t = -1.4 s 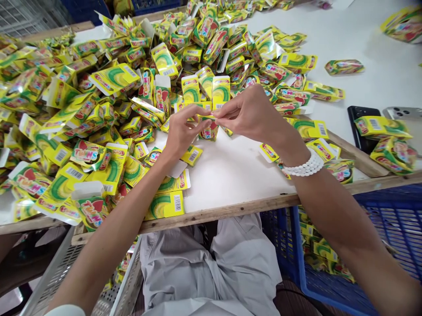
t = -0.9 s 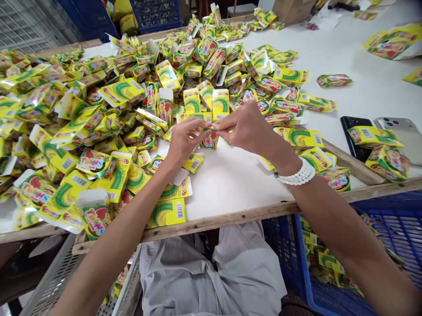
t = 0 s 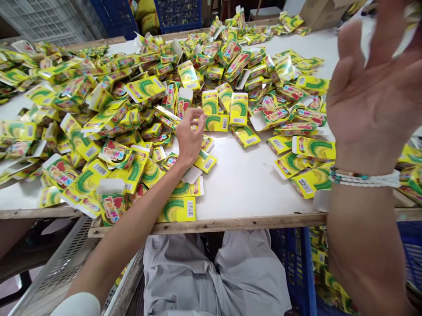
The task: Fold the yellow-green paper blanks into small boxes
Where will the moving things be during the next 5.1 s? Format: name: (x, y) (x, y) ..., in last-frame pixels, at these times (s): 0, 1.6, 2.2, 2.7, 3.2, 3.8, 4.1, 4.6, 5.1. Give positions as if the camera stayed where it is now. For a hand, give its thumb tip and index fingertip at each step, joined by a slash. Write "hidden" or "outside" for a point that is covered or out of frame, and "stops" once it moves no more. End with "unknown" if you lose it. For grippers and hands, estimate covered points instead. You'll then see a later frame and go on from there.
small yellow-green paper box: (205, 143) (205, 143) (198, 121) (194, 105) (207, 112) (204, 119) (204, 120) (201, 118) (196, 123)
left hand: (203, 115)/(206, 113) (221, 133)/(246, 137) (206, 137)/(213, 120) (199, 120)/(204, 104) (218, 123)/(202, 103) (213, 129)/(198, 111) (213, 130)/(198, 113) (218, 131)/(202, 116) (217, 132)/(202, 119)
right hand: (386, 36)/(366, 10) (238, 121)/(228, 115) (222, 136)/(212, 120) (198, 112)/(198, 110) (206, 108)/(213, 104) (202, 114)/(203, 110) (201, 113)/(202, 111) (198, 113)/(207, 115) unknown

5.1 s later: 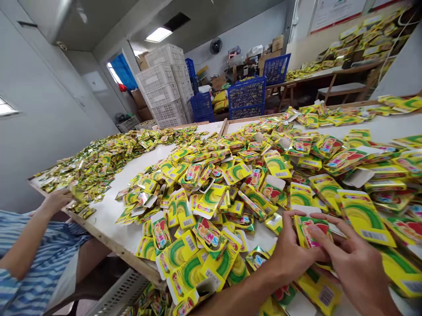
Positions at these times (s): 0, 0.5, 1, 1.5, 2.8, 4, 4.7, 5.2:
small yellow-green paper box: (313, 235) (332, 231) (358, 252) (353, 254) (342, 256) (347, 264) (350, 259) (363, 259)
left hand: (358, 267)/(307, 218) (324, 229)/(287, 201) (329, 228)/(301, 214) (324, 226)/(301, 215) (305, 219)/(303, 231) unknown

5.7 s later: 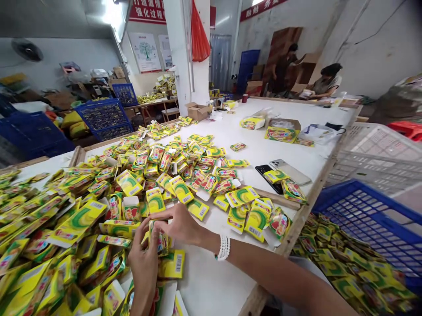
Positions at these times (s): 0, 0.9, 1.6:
left hand: (157, 225)/(149, 218) (153, 224)/(151, 217) (147, 224)/(152, 221)

